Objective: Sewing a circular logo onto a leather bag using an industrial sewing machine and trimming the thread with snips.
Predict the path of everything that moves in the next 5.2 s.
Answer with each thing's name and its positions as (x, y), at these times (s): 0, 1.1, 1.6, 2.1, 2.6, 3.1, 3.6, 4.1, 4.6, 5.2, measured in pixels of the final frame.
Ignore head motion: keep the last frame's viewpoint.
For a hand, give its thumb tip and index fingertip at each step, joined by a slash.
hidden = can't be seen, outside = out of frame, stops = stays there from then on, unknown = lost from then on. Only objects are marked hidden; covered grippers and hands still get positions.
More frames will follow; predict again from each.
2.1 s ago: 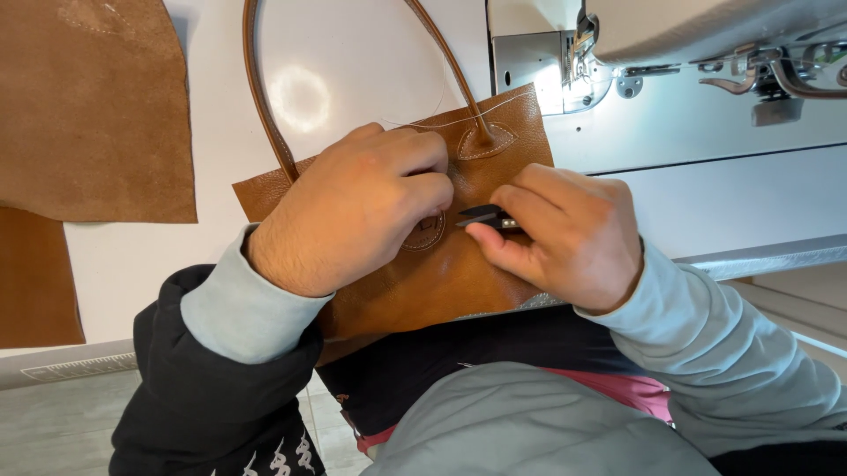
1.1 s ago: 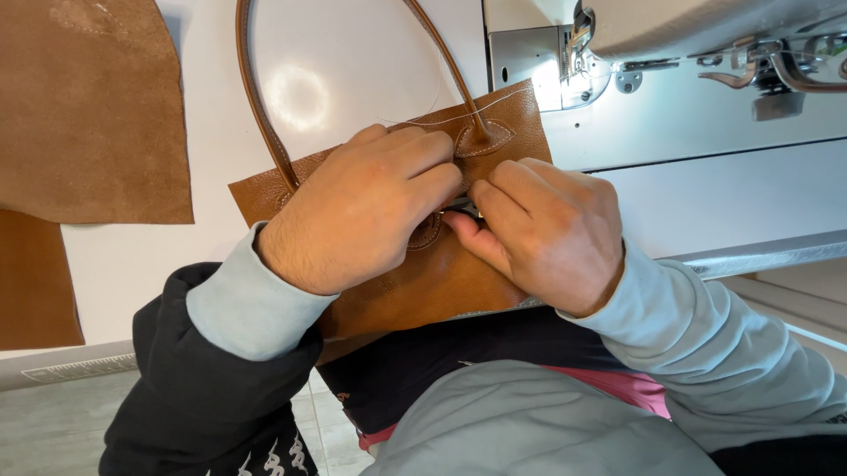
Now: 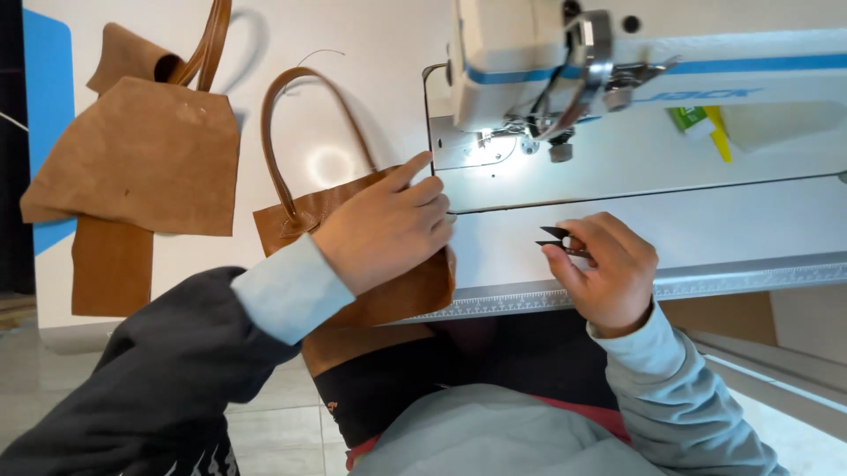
brown leather bag panel with round logo and handle: (364, 264) (342, 291) (335, 294) (334, 297) (336, 297) (355, 287) (383, 213) (381, 210) (368, 292) (369, 273)
black thread snips: (566, 243) (399, 281) (390, 282) (394, 282) (383, 288) (508, 249) (621, 195) (628, 202) stops
left hand: (427, 225)/(427, 229) (344, 290)/(347, 310) (339, 301)/(341, 318) (338, 302)/(339, 323) (343, 302)/(342, 326) (367, 255)/(373, 261) (295, 205)/(257, 174) (311, 247)/(283, 239) (265, 311)/(238, 271) (256, 263)/(250, 250)
right hand: (547, 245)/(559, 230) (376, 275)/(391, 277) (370, 293)/(387, 277) (370, 292)/(387, 274) (355, 289)/(373, 283) (494, 249)/(488, 247) (594, 198)/(618, 183) (478, 220)/(494, 189) (454, 301)/(461, 270) (420, 215)/(420, 190)

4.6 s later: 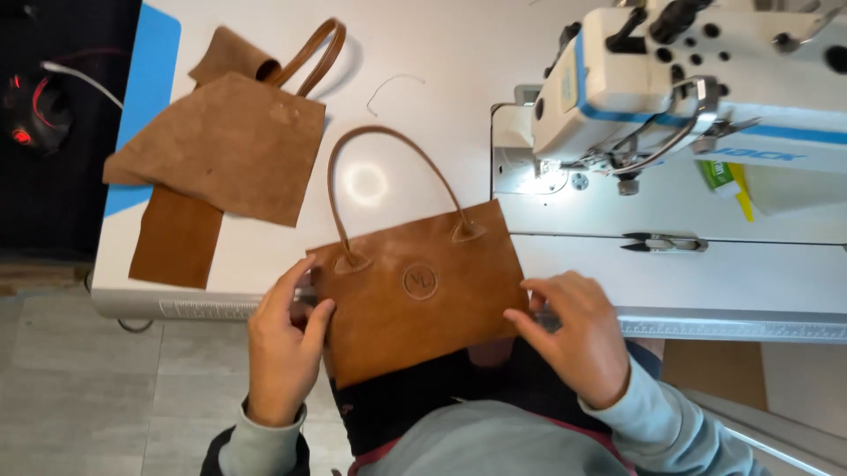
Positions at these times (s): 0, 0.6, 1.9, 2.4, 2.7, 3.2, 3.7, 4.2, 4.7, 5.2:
brown leather bag panel with round logo and handle: (420, 291) (422, 273) (403, 243) (415, 251) stops
plain brown leather bag panel with handle: (232, 149) (232, 149) (232, 149) (232, 149) (232, 149) (231, 131) (153, 8) (222, 14) (351, 194) (347, 223)
left hand: (328, 294)/(310, 252) (325, 248)/(324, 235) (276, 210)/(263, 193) (341, 307)/(305, 270) (255, 217)/(246, 188) (265, 185)/(255, 184) outside (106, 8)/outside (281, 253)/(288, 230) (246, 289)/(214, 280)
right hand: (508, 307)/(519, 278) (480, 226)/(484, 204) (492, 182)/(487, 190) (516, 300)/(525, 284) (535, 295)/(544, 288) (539, 295)/(547, 291) (551, 292)/(552, 292) (546, 292)/(554, 289) (545, 295)/(554, 289) (549, 303)/(557, 292)

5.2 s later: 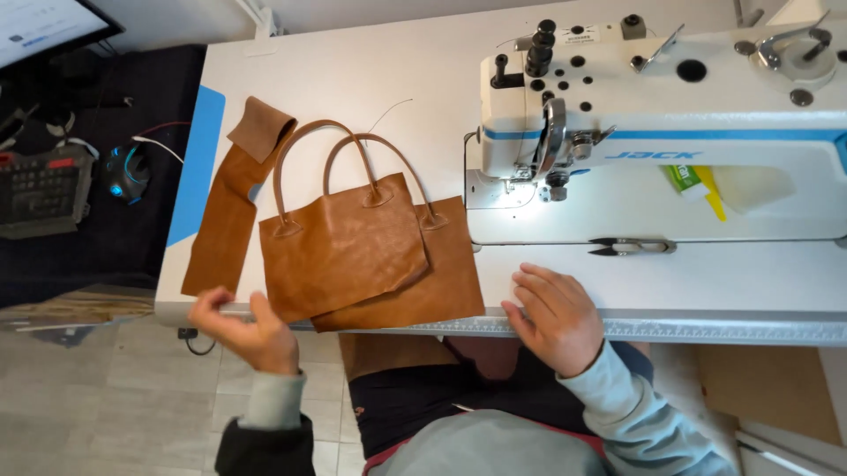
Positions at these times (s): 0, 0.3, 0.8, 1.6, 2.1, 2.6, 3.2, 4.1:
brown leather bag panel with round logo and handle: (430, 280) (430, 280) (430, 280) (430, 280) (430, 280) (430, 280) (418, 291) (353, 307)
plain brown leather bag panel with handle: (344, 249) (344, 249) (344, 249) (339, 258) (300, 245) (311, 183) (267, 151) (267, 151)
left hand: (257, 299)/(231, 291) (277, 275)/(258, 262) (274, 271)/(263, 265) (242, 250)/(243, 244) (360, 357)/(340, 362) (391, 323)/(374, 338) (326, 312)/(324, 328) (101, 257)/(140, 254)
right hand: (503, 301)/(512, 291) (510, 310)/(517, 291) (448, 330)/(449, 291) (384, 291)/(394, 287) (367, 227)/(379, 217) (349, 70)/(348, 65) (373, 203)/(385, 160) (317, 258)/(300, 292)

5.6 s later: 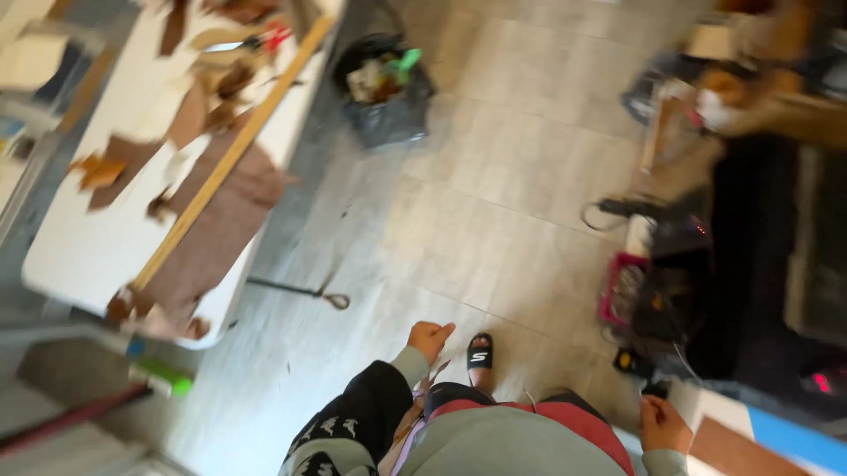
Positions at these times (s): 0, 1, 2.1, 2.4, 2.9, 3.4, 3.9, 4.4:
small clear jar: hidden hidden outside outside outside outside outside (153, 43)
handful of small metal clips: hidden hidden hidden hidden hidden outside (310, 29) (170, 40)
left hand: (454, 324)/(435, 346) (356, 193)/(365, 197) outside outside outside outside (290, 27)/(287, 23) (163, 40)/(167, 31)
right hand: (645, 402)/(645, 399) (497, 84)/(496, 83) outside outside outside outside outside (169, 46)/(137, 46)

